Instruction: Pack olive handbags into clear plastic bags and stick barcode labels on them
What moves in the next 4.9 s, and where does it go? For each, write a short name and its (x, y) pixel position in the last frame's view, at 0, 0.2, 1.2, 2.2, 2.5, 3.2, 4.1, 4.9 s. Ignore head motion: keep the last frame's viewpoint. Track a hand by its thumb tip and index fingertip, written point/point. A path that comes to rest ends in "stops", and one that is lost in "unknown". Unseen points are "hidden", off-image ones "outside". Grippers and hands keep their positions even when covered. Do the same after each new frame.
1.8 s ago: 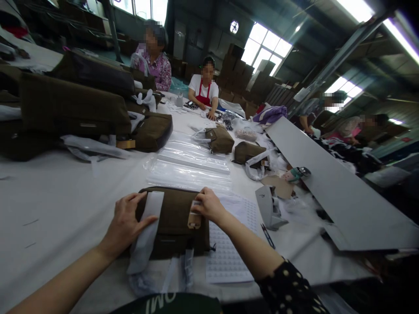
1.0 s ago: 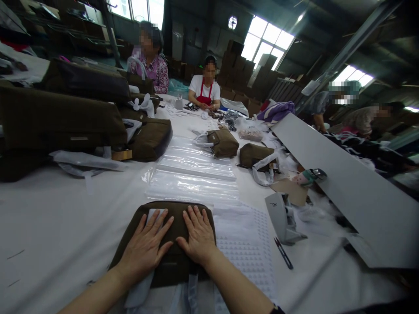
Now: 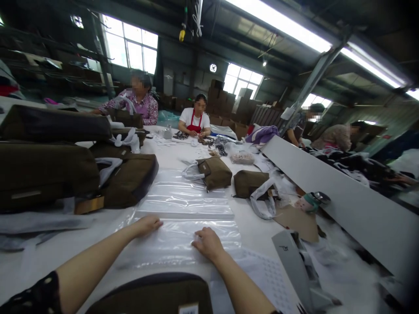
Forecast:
olive handbag with wrapped straps: (157, 298) (157, 298) (157, 298) hidden hidden outside outside (137, 299)
clear plastic bag: (178, 242) (177, 239) (175, 255) hidden hidden hidden outside outside
left hand: (165, 223)/(157, 230) (164, 219)/(159, 223) (104, 265)/(93, 281) unknown
right hand: (196, 240)/(196, 236) (202, 223)/(200, 226) (217, 251)/(215, 252) unknown

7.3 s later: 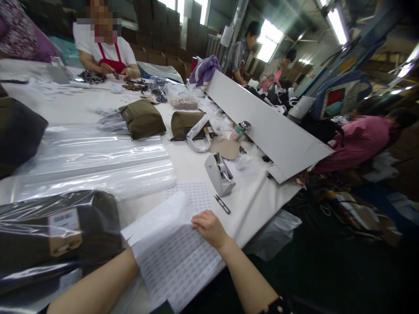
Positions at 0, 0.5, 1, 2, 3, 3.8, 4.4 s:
olive handbag with wrapped straps: (43, 249) (43, 249) (43, 249) (50, 260) outside (54, 239) outside
clear plastic bag: (52, 257) (52, 257) (52, 257) outside hidden outside hidden
small barcode label: hidden (193, 224) (196, 208) outside hidden hidden hidden
right hand: (193, 225)/(190, 223) (194, 229)/(189, 230) (197, 210)/(197, 212) outside unknown

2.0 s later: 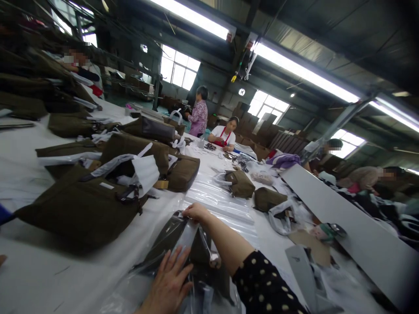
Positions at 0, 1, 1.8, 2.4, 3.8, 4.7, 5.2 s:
olive handbag with wrapped straps: (187, 257) (202, 242) (217, 249) (211, 253) (202, 242) stops
clear plastic bag: (180, 270) (186, 256) (225, 257) (243, 258) (208, 290) hidden hidden
piece of clear tape: hidden hidden hidden hidden hidden outside (352, 304)
left hand: (188, 280)/(195, 265) (127, 248)/(138, 234) (186, 233)/(187, 200) (175, 186)/(175, 188) (171, 280)/(170, 283) unknown
right hand: (181, 216)/(185, 216) (162, 253)/(168, 241) (282, 246)/(276, 246) (308, 224)/(300, 222) outside outside/(357, 309) (348, 297)/(347, 297)

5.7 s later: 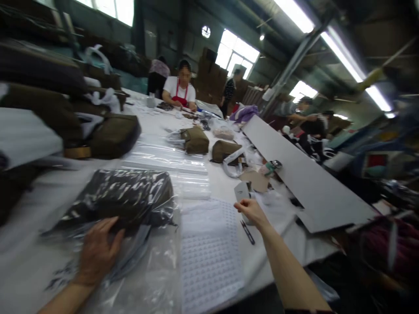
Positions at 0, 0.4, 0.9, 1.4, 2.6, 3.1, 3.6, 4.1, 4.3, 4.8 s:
clear plastic bag: hidden (117, 239) (126, 238) (120, 228) (104, 237) hidden hidden hidden (107, 236) (92, 242)
piece of clear tape: (234, 206) (100, 221) hidden hidden hidden hidden hidden hidden hidden hidden
piece of clear tape: hidden hidden hidden hidden hidden (253, 205) (267, 215) (240, 207) (153, 220) (114, 213)
right hand: (234, 208)/(236, 215) (101, 233)/(109, 225) (176, 235)/(159, 244) (145, 264)/(140, 253) (142, 260)/(147, 238) (252, 209)/(255, 207) (265, 208)/(264, 209) (237, 208)/(240, 215) (151, 220)/(160, 221) (114, 210)/(125, 191)

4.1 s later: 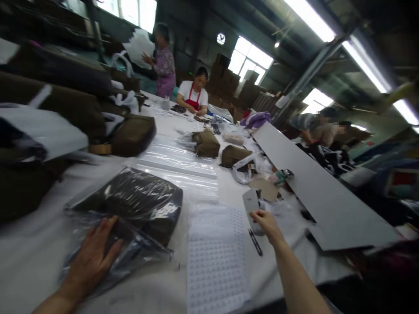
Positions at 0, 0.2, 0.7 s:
clear plastic bag: hidden (125, 229) (111, 233)
piece of clear tape: (251, 215) (169, 218) (132, 207)
right hand: (249, 215)/(250, 223) (169, 219)/(175, 220) (133, 205)/(142, 188)

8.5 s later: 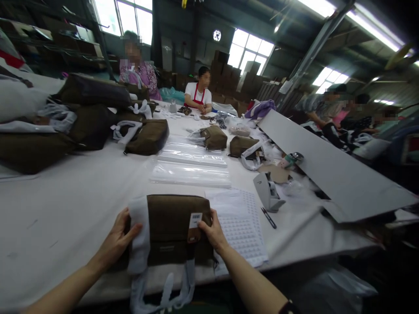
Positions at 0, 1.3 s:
olive handbag with wrapped straps: (172, 229) (168, 203)
left hand: (140, 219)/(139, 206) (125, 192)/(128, 177)
right hand: (199, 221)/(205, 209) (196, 197)/(188, 186)

